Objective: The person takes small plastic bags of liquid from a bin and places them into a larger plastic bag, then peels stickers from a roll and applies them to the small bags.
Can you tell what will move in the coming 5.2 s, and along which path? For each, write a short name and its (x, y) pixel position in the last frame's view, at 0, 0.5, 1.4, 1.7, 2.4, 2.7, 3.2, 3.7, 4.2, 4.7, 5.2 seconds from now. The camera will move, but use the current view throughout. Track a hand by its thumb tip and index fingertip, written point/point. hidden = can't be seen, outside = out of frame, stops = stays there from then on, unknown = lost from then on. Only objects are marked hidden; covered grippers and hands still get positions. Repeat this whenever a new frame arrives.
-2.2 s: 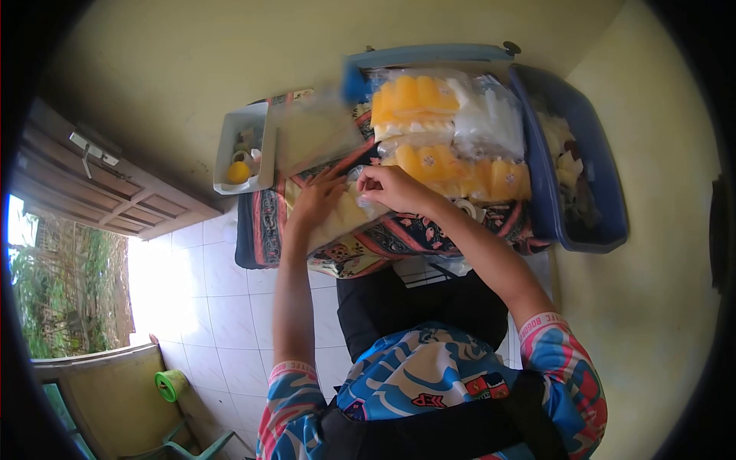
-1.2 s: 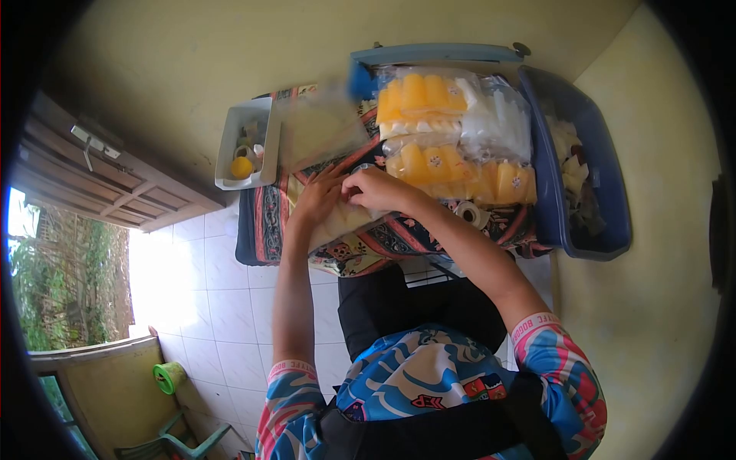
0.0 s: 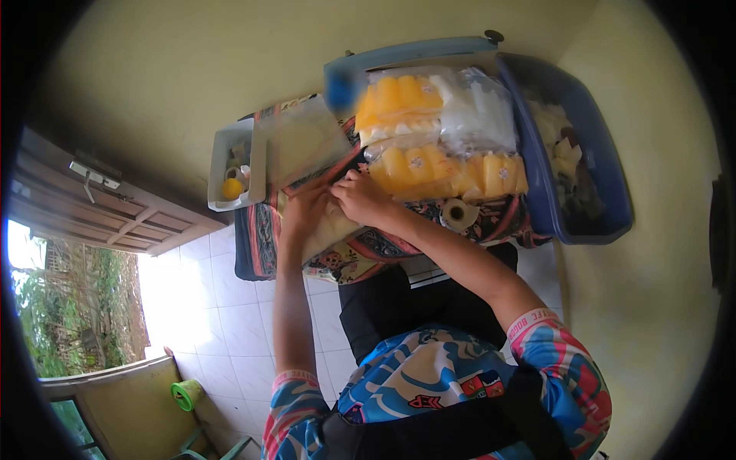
clear bag packed with cream pouches: (330, 223) (324, 225) (383, 189) (464, 94) (460, 89) (463, 88) (461, 84) (475, 84) stops
left hand: (325, 195)/(327, 186) (298, 217)/(296, 217) (340, 162)/(349, 169) (442, 64)/(434, 73) (453, 73)/(435, 68) (449, 69)/(440, 68) (411, 78)/(410, 74) (408, 82)/(405, 78) (360, 151)/(359, 145) (327, 223)/(325, 220) (332, 222)/(330, 219)
right hand: (333, 202)/(335, 194) (330, 203)/(339, 194) (399, 168)/(395, 159) (484, 68)/(487, 74) (481, 74)/(484, 76) (484, 80)/(486, 82) (475, 78)/(473, 76) (431, 78)/(432, 79) (539, 121)/(533, 109) (588, 156)/(586, 151) (569, 170)/(564, 156)

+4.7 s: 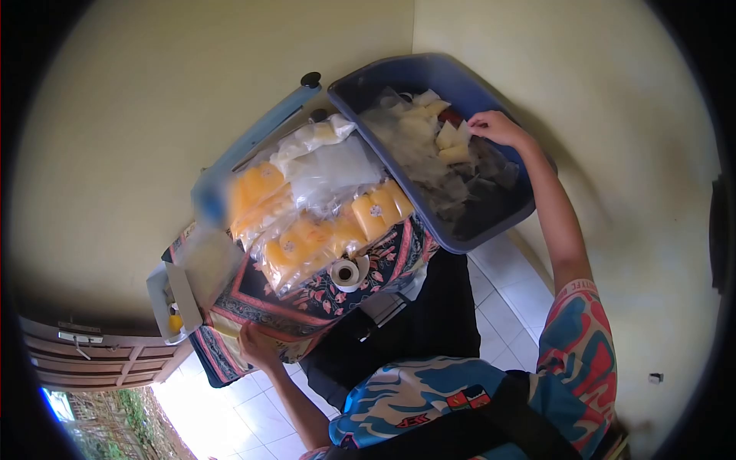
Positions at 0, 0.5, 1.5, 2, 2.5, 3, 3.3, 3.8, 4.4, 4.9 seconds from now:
large clear plastic bag: (208, 262) (208, 262) (208, 259) (211, 264) (246, 300) (256, 306) (258, 301) (239, 294) (209, 293) (243, 358)
small pouch of cream liquid: (461, 135) (460, 134) (487, 148) (486, 149) (488, 151) (489, 144) (484, 139) (472, 147) hidden hidden
left hand: (249, 326)/(248, 323) (252, 324)/(249, 322) (236, 265)/(227, 257) (192, 267)/(186, 262) (275, 335)/(275, 328) (228, 301)/(217, 292) (227, 278)/(213, 266) (205, 284)/(203, 281) (187, 319)/(172, 321) (268, 360)/(268, 365)
right hand: (472, 130)/(469, 125) (461, 154)/(449, 144) (494, 148)/(473, 124) (495, 148)/(475, 130) (495, 154)/(477, 134) (487, 153)/(476, 135) (484, 153)/(470, 130) (467, 163)/(464, 142) (374, 193)/(368, 181) (294, 345)/(281, 341)

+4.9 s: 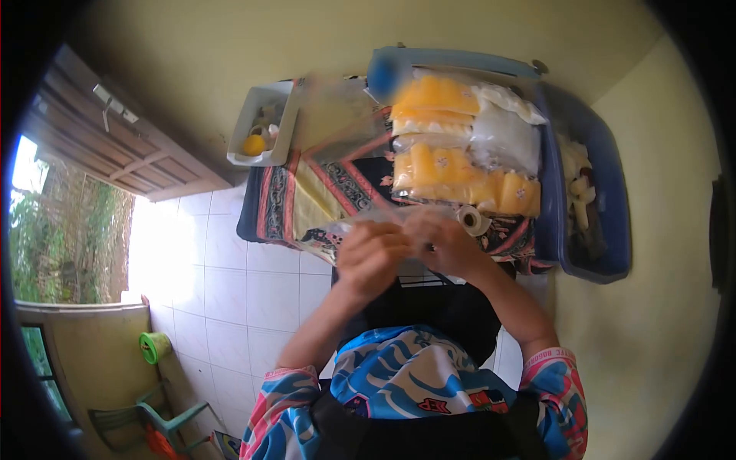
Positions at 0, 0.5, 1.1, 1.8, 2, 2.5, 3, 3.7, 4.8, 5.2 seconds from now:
large clear plastic bag: (374, 224) (362, 261) (389, 219) (360, 205) (352, 207) (362, 193) (372, 192) (370, 190) (346, 182) (344, 180)
small pouch of cream liquid: hidden hidden hidden hidden hidden hidden (602, 212) (591, 205) (376, 235) (352, 200)
left hand: (403, 243)/(407, 249) (394, 312)/(396, 310) (401, 294)/(392, 278) (364, 256)/(366, 252) (357, 258)/(361, 249) (359, 243)/(364, 233) (364, 233)/(364, 232) (358, 233)/(356, 225) (355, 225)/(353, 219) (349, 220)/(349, 215)
right hand: (409, 247)/(405, 235) (390, 266)/(373, 257) (367, 219)/(392, 169) (359, 223)/(355, 189) (354, 222)/(350, 190) (355, 210)/(352, 184) (529, 239)/(526, 224) (594, 211)/(596, 205) (378, 251)/(373, 236) (353, 215)/(355, 192)

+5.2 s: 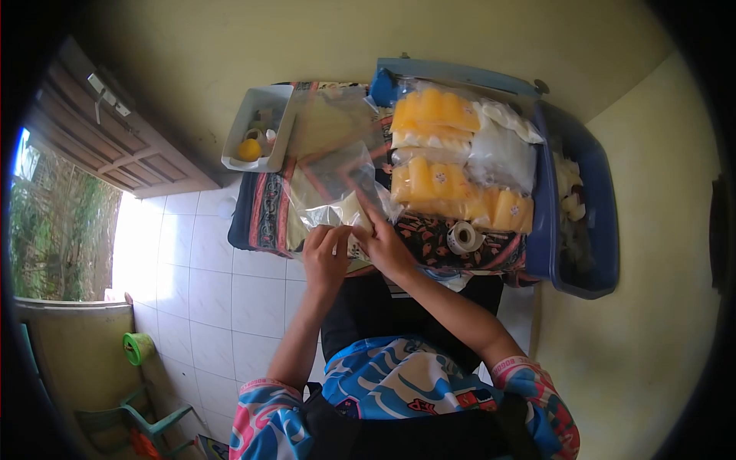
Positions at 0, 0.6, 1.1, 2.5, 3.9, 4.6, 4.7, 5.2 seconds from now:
small pouch of cream liquid: (352, 214) (342, 209) (328, 209) (316, 199) stops
left hand: (347, 233)/(346, 228) (355, 242)/(355, 234) (346, 236)/(346, 230) (356, 243)/(356, 239) (254, 255)/(260, 257) (238, 249)/(242, 257) (239, 248)/(241, 256) (326, 263)/(296, 252)
right hand: (350, 228)/(352, 205) (350, 229)/(353, 195) (329, 228)/(324, 211) (328, 220)/(317, 201) (327, 214)/(332, 209) (329, 221)/(330, 204) stops

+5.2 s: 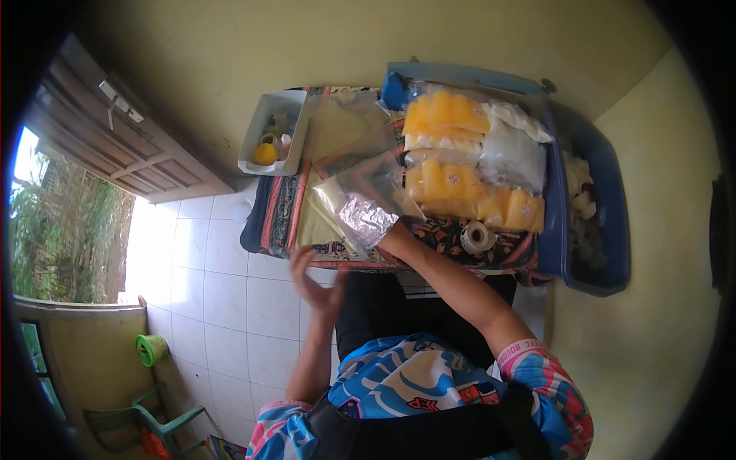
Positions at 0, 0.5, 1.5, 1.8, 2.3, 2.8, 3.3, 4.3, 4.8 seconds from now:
large clear plastic bag: (366, 200) (385, 202) (383, 199) (382, 195) (383, 194) (380, 197) (371, 197) (365, 197) (378, 198)
small pouch of cream liquid: hidden hidden (586, 168) (581, 167) (595, 176) (558, 239) (397, 240) (350, 194) (358, 197)
left hand: (342, 263)/(313, 252) (386, 256)/(382, 244) (371, 242)/(370, 237) (369, 239)/(370, 235) (375, 238)/(377, 235) (383, 238)/(384, 235) (377, 237)/(378, 233) (379, 243)/(380, 241) (377, 244)/(378, 243)
right hand: (343, 221)/(344, 203) (460, 279)/(459, 261) (589, 179)/(586, 172) (581, 172)/(580, 169) (594, 178)/(592, 177) (559, 261)/(557, 256) (407, 268)/(397, 256) (359, 214)/(358, 200) (375, 236)/(378, 202)

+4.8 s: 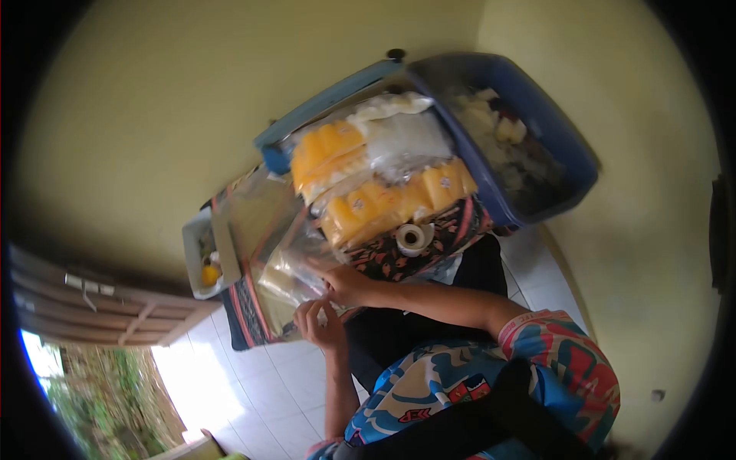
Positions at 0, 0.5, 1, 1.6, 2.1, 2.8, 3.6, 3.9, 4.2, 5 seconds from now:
crumpled clear plastic wrapping: (471, 118) (471, 118) (471, 118) (454, 98) (463, 109) (460, 101) (445, 101) (461, 97) (464, 108) (469, 107)
right hand: (319, 295)/(306, 266) (487, 140)/(480, 133) (489, 130)/(485, 108) (458, 96)/(447, 90) (506, 118)/(510, 113) (472, 103)/(476, 94) (452, 110)/(452, 110) (469, 96)/(473, 101) (479, 108)/(479, 104) (495, 109)/(496, 105)

